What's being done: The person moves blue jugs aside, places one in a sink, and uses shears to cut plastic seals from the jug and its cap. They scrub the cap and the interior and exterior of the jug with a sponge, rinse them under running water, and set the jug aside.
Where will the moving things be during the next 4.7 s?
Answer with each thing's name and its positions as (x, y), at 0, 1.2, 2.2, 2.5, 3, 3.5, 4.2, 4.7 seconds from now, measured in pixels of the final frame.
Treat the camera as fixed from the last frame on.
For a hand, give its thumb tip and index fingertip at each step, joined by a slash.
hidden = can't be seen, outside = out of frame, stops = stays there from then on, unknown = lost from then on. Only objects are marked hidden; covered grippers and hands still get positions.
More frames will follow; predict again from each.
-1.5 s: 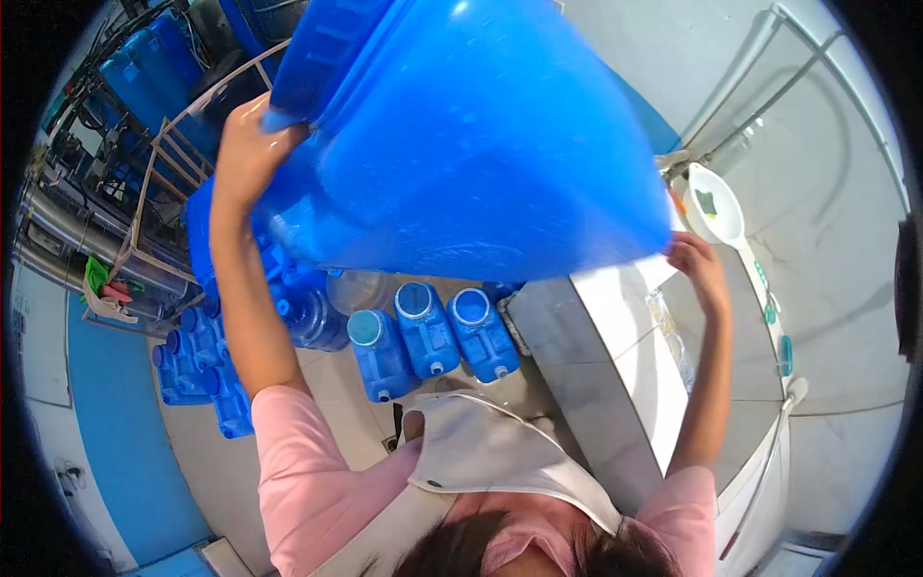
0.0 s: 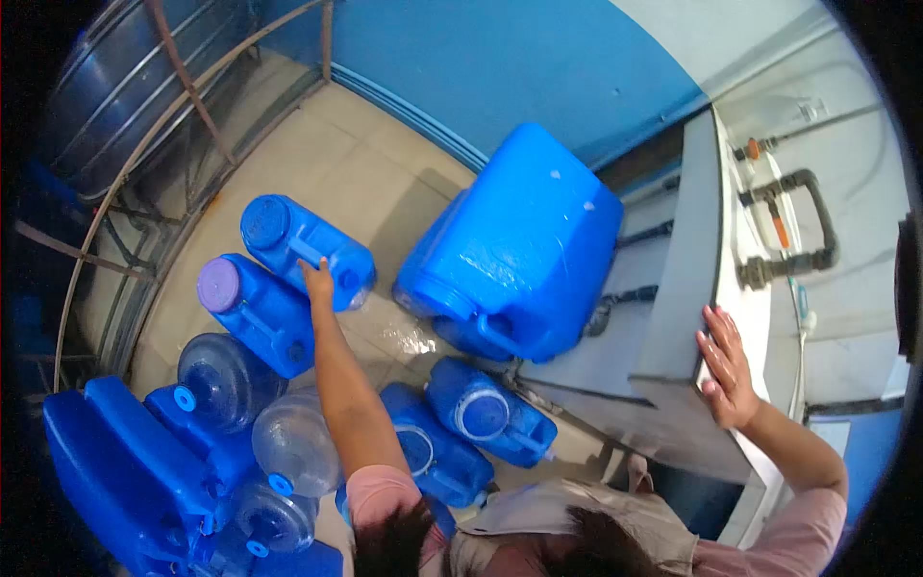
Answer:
blue jug with green lettering: (492, 413) (551, 484) (844, 359) (784, 369) (791, 390) (793, 396) (805, 406) (809, 409)
teal-handled scissors: (784, 272) (784, 272) (784, 272) (784, 272) (786, 268) (786, 263) (808, 364) (812, 368)
small pink cap: (548, 456) (619, 536) (784, 388) (806, 354) (805, 373) (803, 390) hidden hidden
large round blue lid: (483, 414) (601, 527) (886, 349) (823, 385) (826, 401) (828, 417) (829, 430) (828, 430)
large white printed plastic seal: (483, 414) (600, 527) (884, 351) (822, 387) (825, 402) (828, 416) (828, 429) (827, 429)
small clear plastic seal: hidden (618, 535) (792, 393) (815, 359) (815, 376) (813, 392) hidden hidden
left hand: (323, 253)/(298, 253) (600, 509)/(597, 507) (880, 363)/(886, 346) (812, 379)/(816, 367) (816, 388)/(821, 373) (814, 397)/(813, 383) (815, 414)/(824, 401) (819, 422)/(821, 403)
right hand: (705, 378)/(696, 329) (733, 398)/(731, 346) (818, 365)/(815, 356) (830, 368)/(828, 359) (800, 287)/(797, 287) (803, 282)/(802, 279) (825, 377)/(821, 370) (825, 383)/(826, 377)

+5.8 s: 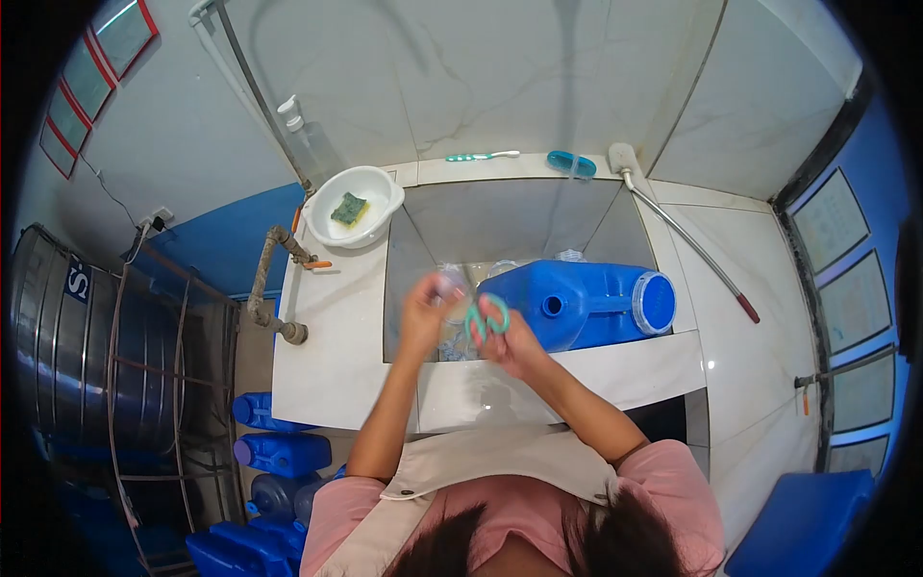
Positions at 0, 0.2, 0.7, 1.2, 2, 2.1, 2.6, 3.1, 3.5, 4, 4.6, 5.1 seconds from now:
blue jug with green lettering: (574, 306) (574, 306) (574, 306) (574, 306) (574, 306) (574, 306) (574, 306) (574, 306) (574, 306) (514, 314) (476, 319) (483, 316)
teal-handled scissors: (482, 309) (499, 297) (478, 296) (498, 262) (454, 263) (463, 252) (472, 249) (479, 211) (615, 220) (597, 260) (494, 205) (568, 290)
small pink cap: (444, 293) (420, 280) (432, 258) (452, 283) (444, 258) (442, 265) (448, 266) (477, 294) (366, 291) (357, 300) stops
large round blue lid: (655, 303) (655, 303) (655, 303) (655, 303) (655, 303) (655, 303) (655, 303) (655, 303) (655, 303) (566, 304) (514, 313) (516, 314)
large white printed plastic seal: (650, 303) (650, 303) (650, 303) (650, 303) (650, 303) (650, 303) (650, 303) (650, 303) (612, 305) (564, 307) (512, 315) (512, 314)
small clear plastic seal: (444, 293) (420, 278) (432, 257) (453, 278) (444, 257) (443, 262) (450, 261) (454, 250) hidden hidden hidden hidden
left hand: (458, 288)/(453, 278) (434, 281)/(427, 275) (444, 259)/(434, 246) (458, 287)/(450, 275) (452, 261)/(444, 241) (459, 258)/(453, 240) (454, 258)/(442, 230) (476, 290)/(477, 259) (363, 282)/(360, 278) (531, 278)/(533, 265) (508, 331)/(481, 298) (501, 295)/(480, 270)
right hand: (492, 286)/(481, 319) (503, 282)/(497, 319) (487, 280)/(476, 322) (480, 260)/(481, 280) (472, 268)/(472, 250) (476, 262)/(478, 245) (479, 261)/(479, 241) (488, 219)/(492, 204) (612, 221)/(623, 217) (588, 267)/(589, 267) (481, 209)/(478, 207) (551, 292)/(550, 276)

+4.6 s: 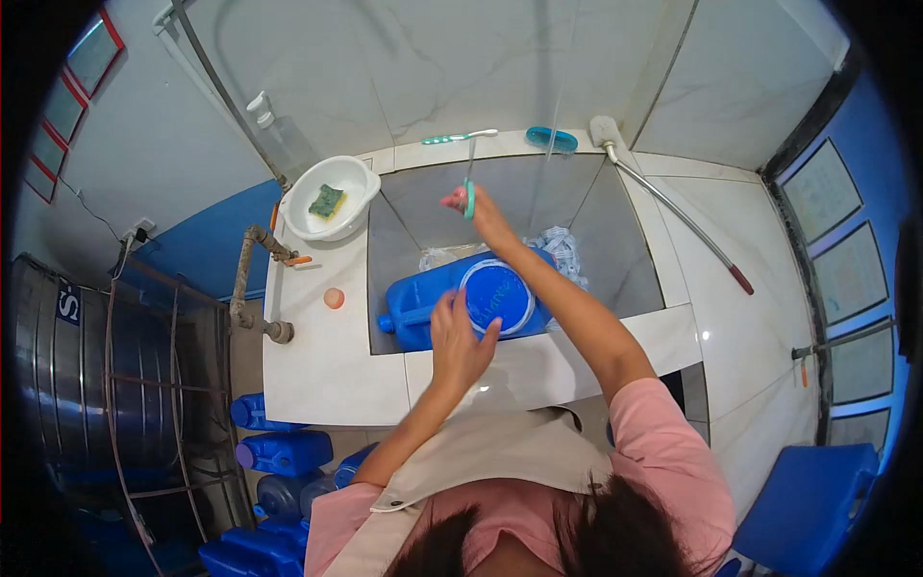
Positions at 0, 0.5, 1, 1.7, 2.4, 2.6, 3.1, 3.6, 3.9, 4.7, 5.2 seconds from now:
teal-handled scissors: (470, 186) (551, 270) (478, 215) (449, 234) (424, 189) (456, 150) (439, 159) (445, 152) stops
large round blue lid: (496, 297) (498, 298) (416, 273) (432, 241) (416, 215) (405, 199) (375, 203) (393, 240) (387, 240) (424, 211) (348, 276)
yellow and green sponge: (327, 202) (327, 202) (327, 202) (327, 202) (327, 202) (327, 202) (327, 202) (321, 204) (319, 181) (436, 178) (475, 247)
large white printed plastic seal: (496, 299) (497, 298) (413, 272) (429, 230) (401, 193) (447, 177) hidden hidden hidden hidden hidden
left hand: (493, 315)/(463, 283) (483, 278)/(461, 254) (400, 246)/(390, 241) (422, 226)/(410, 219) (416, 206)/(406, 207) (399, 221)/(388, 213) (376, 231)/(356, 214) (383, 243)/(393, 236) (370, 244)/(386, 233) (387, 200)/(420, 189) (311, 272)/(333, 263)
right hand: (458, 191)/(455, 188) (535, 272)/(533, 256) (466, 222)/(464, 231) (443, 229)/(439, 258) (427, 191)/(426, 173) (455, 160)/(464, 150) (449, 158)/(449, 146) (319, 194)/(327, 192) (328, 184)/(322, 171) (431, 189)/(430, 175) (463, 233)/(467, 231)

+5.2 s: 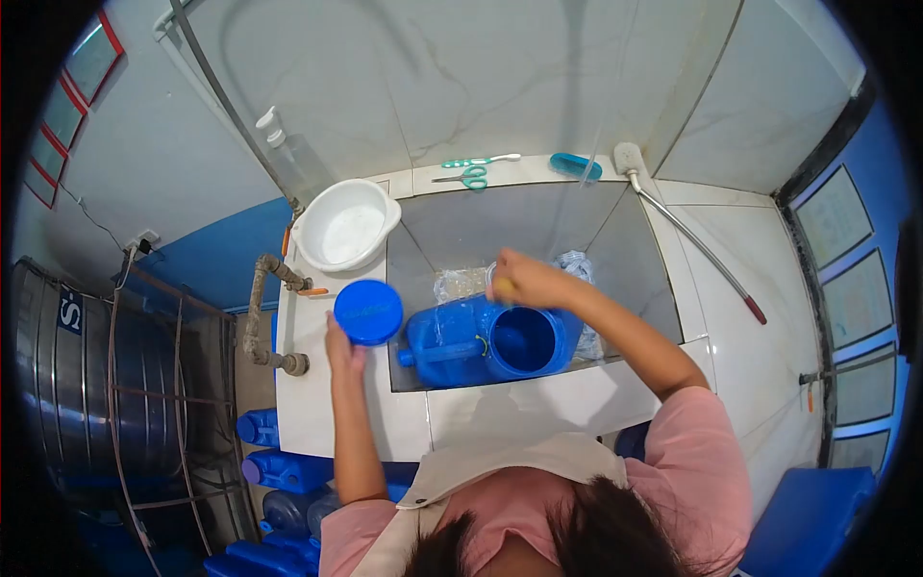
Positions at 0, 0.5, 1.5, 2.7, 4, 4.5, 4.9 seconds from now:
blue jug with green lettering: (487, 342) (492, 323) (503, 280) (478, 301) (503, 301) (495, 299) (504, 299)
large round blue lid: (368, 312) (350, 320) stops
yellow and green sponge: (503, 288) (504, 285) (475, 262) (538, 301) (525, 204) (561, 280) (554, 252)
left hand: (328, 307)/(351, 297) (484, 326)/(469, 306) (463, 252)/(451, 269) (422, 270)/(430, 291) (486, 260)/(471, 240) (459, 254)/(446, 240) (472, 246)/(458, 239)
right hand: (493, 276)/(496, 272) (509, 289)/(499, 285) (483, 294)/(476, 285) (521, 309)/(533, 297) (524, 197)/(521, 195) (551, 279)/(558, 278) (544, 243)/(540, 256)

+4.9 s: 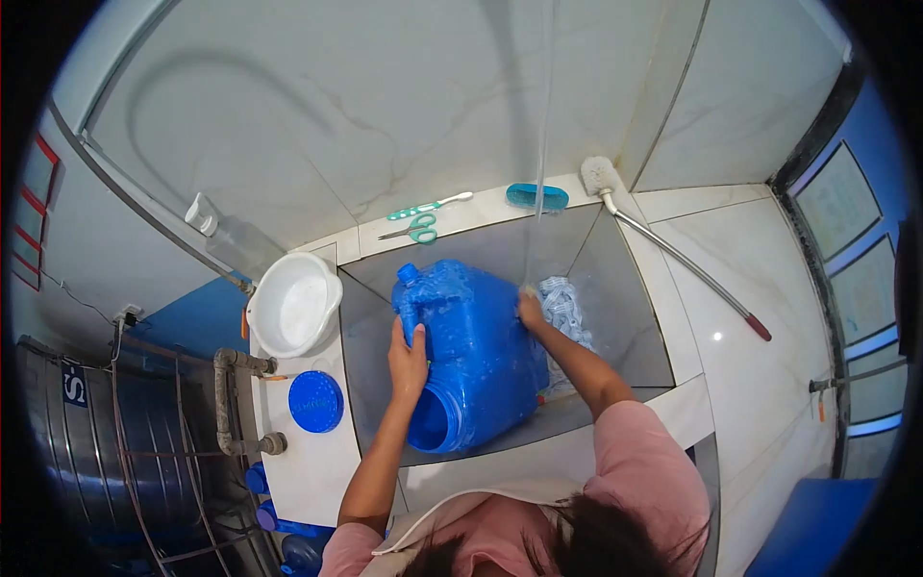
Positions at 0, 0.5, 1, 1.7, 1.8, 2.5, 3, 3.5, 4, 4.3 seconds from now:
blue jug with green lettering: (473, 355) (489, 354) (492, 345) (513, 343) (509, 363) (493, 476) (488, 481) (486, 434) (492, 429) (499, 429)
yellow and green sponge: (526, 291) (531, 284) (540, 273) (528, 253) (528, 267) hidden hidden hidden hidden hidden
left hand: (418, 323)/(406, 312) (465, 317)/(443, 290) (476, 332)/(452, 305) (504, 329)/(491, 326) (499, 359)/(486, 346) (502, 528)/(502, 527) (504, 528)/(499, 530) (506, 446)/(505, 436) (506, 472)/(504, 471) (506, 483)/(503, 485)
right hand: (514, 284)/(512, 296) (459, 342)/(458, 328) (545, 301)/(538, 278) (552, 288)/(546, 272) (556, 287)/(550, 271) (498, 379)/(496, 366) (446, 325)/(438, 308) (566, 365)/(561, 353) (542, 414)/(534, 410) (501, 421)/(492, 415)

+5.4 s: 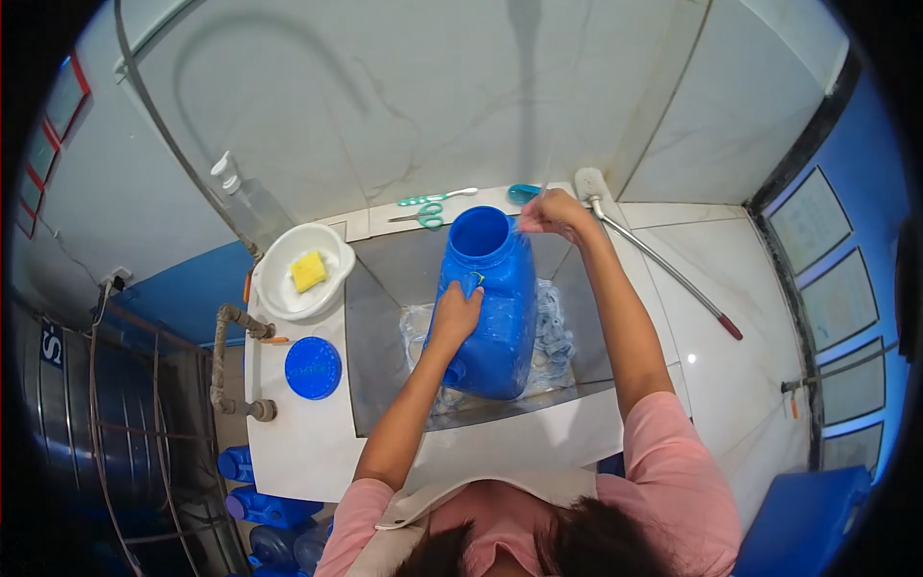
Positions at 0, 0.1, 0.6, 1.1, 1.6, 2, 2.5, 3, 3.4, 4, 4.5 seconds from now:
blue jug with green lettering: (487, 306) (489, 305) (493, 313) (519, 297) (525, 291) (513, 300) (500, 305) (511, 300) (515, 305) (457, 299) (395, 269)
left hand: (480, 287)/(461, 289) (484, 285)/(466, 291) (487, 295)/(469, 288) (529, 254)/(517, 236) (523, 234)/(527, 229) (512, 257)/(493, 245) (490, 282)/(468, 277) (507, 254)/(491, 243) (520, 250)/(499, 251) (364, 337)/(376, 342) (263, 378)/(297, 362)
right hand: (525, 199)/(520, 208) (530, 204)/(524, 214) (530, 180)/(519, 186) (530, 182)/(519, 191) (536, 197)/(522, 200) (536, 189)/(529, 194) (538, 192)/(535, 197) (526, 181)/(516, 190) (530, 239)/(532, 219) (476, 205)/(497, 156) (530, 123)/(540, 109)

